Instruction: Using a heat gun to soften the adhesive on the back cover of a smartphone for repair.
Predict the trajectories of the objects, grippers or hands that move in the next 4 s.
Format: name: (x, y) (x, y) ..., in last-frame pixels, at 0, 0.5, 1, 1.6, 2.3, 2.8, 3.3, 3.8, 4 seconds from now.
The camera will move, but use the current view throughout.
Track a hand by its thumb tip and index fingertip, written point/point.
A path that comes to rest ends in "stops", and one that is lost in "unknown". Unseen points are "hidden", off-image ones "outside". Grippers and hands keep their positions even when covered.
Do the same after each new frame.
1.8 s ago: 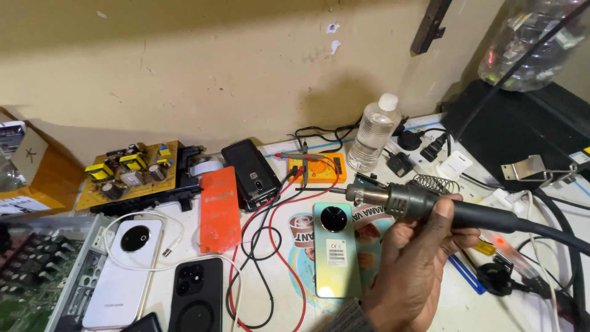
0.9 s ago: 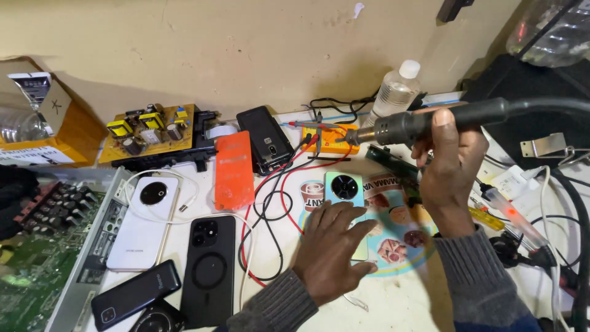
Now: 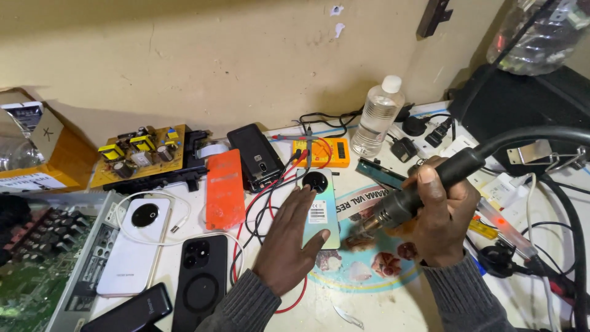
black hot air gun with hose: (417, 196) (416, 143) (433, 133) (456, 131) (473, 121) (448, 132) (457, 128) (410, 150) (404, 154)
light green smartphone with barcode sticker: (318, 208) (340, 231) (362, 232) (319, 203) (324, 195) (380, 246) (322, 209) (332, 221) (331, 219)
left hand: (329, 232)/(314, 194) (350, 238)/(332, 191) (381, 259)/(343, 212) (340, 210)/(309, 174) (342, 203)/(328, 191) (400, 267)/(357, 230) (346, 221)/(310, 180) (356, 221)/(317, 197) (345, 231)/(313, 193)
right hand: (428, 172)/(411, 186) (419, 124)/(410, 136) (429, 109)/(423, 130) (457, 102)/(452, 119) (483, 96)/(472, 115) (450, 103)/(442, 125) (459, 102)/(455, 119) (405, 126)/(400, 148) (391, 138)/(390, 157)

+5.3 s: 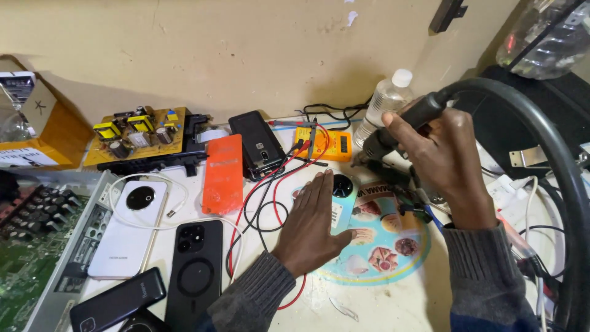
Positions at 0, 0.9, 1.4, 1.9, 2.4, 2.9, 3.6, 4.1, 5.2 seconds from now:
black hot air gun with hose: (399, 130) (392, 146) (368, 160) (375, 139) (399, 132) (386, 164) (390, 160) (399, 132) (396, 159)
light green smartphone with barcode sticker: (334, 213) (330, 214) (330, 211) (330, 212) (332, 214) (326, 202) (330, 205) stops
left hand: (359, 233)/(328, 174) (321, 227)/(321, 167) (315, 213)/(316, 166) (302, 178)/(317, 163) (346, 260)/(339, 190) (326, 249)/(328, 182) (305, 209)/(321, 179) (335, 225)/(323, 182) (320, 212)/(319, 183)
right hand: (385, 117)/(390, 130) (385, 128)/(393, 147) (354, 143)/(361, 159) (361, 127)/(366, 140) (386, 122)/(393, 135) (367, 155)/(376, 169) (374, 152)/(383, 165) (389, 121)/(392, 135) (380, 145)/(385, 160)

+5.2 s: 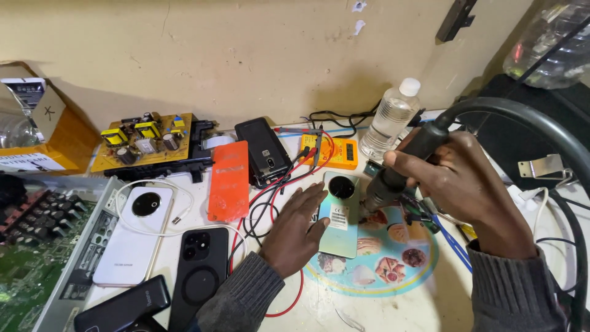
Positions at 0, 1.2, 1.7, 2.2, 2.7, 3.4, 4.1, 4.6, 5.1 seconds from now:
black hot air gun with hose: (406, 168) (383, 160) (382, 161) (383, 143) (372, 172) (391, 182) (389, 143) (408, 143) (399, 176)
left hand: (327, 219)/(326, 189) (310, 220)/(319, 177) (309, 219)/(319, 179) (302, 225)/(318, 180) (306, 220)/(317, 179) (328, 212)/(318, 178) (317, 216)/(316, 179) stops
right hand: (390, 154)/(394, 169) (370, 149)/(377, 161) (367, 151)/(373, 165) (367, 134)/(373, 147) (361, 160)/(367, 172) (373, 175)/(386, 182) (376, 133)/(380, 147) (398, 133)/(404, 145) (384, 168)/(397, 182)

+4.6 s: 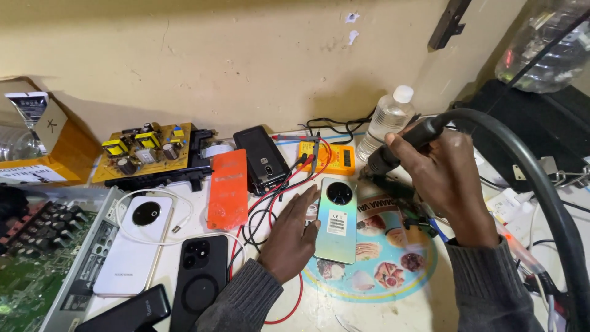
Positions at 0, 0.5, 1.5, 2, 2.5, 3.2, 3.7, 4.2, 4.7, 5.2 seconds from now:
black hot air gun with hose: (401, 149) (394, 182) (370, 173) (372, 166) (375, 157) (399, 153) (399, 172) (356, 198) (384, 195) (406, 156)
left hand: (315, 222)/(315, 185) (315, 222)/(314, 186) (305, 225)/(314, 183) (310, 225)/(312, 180) (305, 229)/(314, 183) (307, 227)/(313, 184) (303, 222)/(306, 185) (301, 227)/(322, 203) (301, 222)/(323, 203) (297, 228)/(322, 202)
right hand: (391, 140)/(398, 152) (378, 174)/(391, 188) (356, 165)/(365, 178) (361, 153)/(371, 177) (363, 148)/(370, 166) (386, 144)/(385, 159) (389, 154)/(397, 173) (339, 198)/(343, 201) (365, 191)/(377, 200) (393, 147)/(406, 169)

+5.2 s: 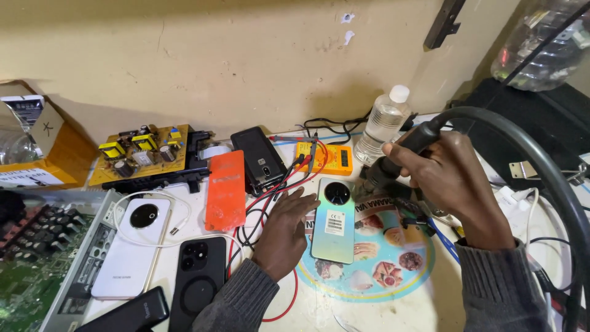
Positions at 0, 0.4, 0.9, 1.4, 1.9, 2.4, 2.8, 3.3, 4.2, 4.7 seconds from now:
black hot air gun with hose: (401, 156) (381, 153) (393, 148) (404, 177) (375, 167) (358, 193) (363, 165) (368, 161) (371, 197) (374, 205)
left hand: (295, 229)/(320, 203) (296, 227)/(320, 202) (297, 228)/(319, 203) (320, 225)/(326, 201) (311, 223)/(329, 208) (311, 222)/(332, 207) (304, 221)/(318, 201) (304, 223)/(319, 197) (294, 234)/(321, 201) (294, 234)/(322, 203)
right hand: (388, 148)/(402, 170) (369, 142)/(373, 160) (383, 139)/(386, 150) (388, 164)/(392, 174) (359, 160)/(369, 175) (338, 183)/(376, 200) (349, 158)/(355, 169) (355, 150)/(362, 168) (348, 195)/(368, 208) (352, 203)/(360, 208)

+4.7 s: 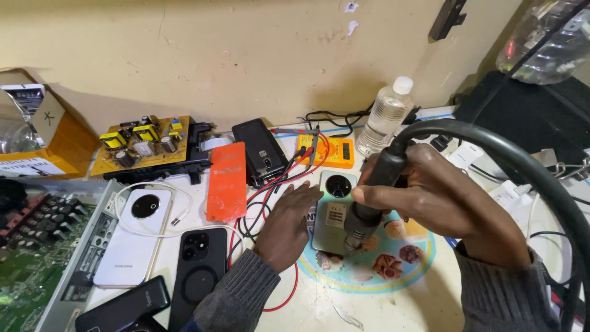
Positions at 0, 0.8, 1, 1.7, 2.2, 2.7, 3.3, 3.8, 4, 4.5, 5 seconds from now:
black hot air gun with hose: (377, 193) (402, 138) (377, 140) (401, 143) (389, 176) (375, 192) (366, 194) (363, 173) (367, 156) (364, 158) (352, 190)
left hand: (296, 224)/(323, 193) (296, 223)/(323, 193) (296, 221)/(323, 192) (300, 217)/(321, 186) (304, 213)/(313, 178) (305, 213)/(316, 182) (299, 220)/(315, 180) (297, 220)/(314, 180) (303, 215)/(313, 180) (308, 213)/(316, 181) (295, 221)/(316, 184)
right hand: (354, 190)/(363, 197) (390, 130)/(425, 156) (366, 133)/(365, 142) (389, 133)/(401, 159) (369, 171)/(381, 182) (354, 187)/(366, 198) (347, 197)/(357, 204) (344, 172)/(369, 185) (352, 150)/(358, 164) (351, 149)/(357, 163) (335, 186)/(345, 189)

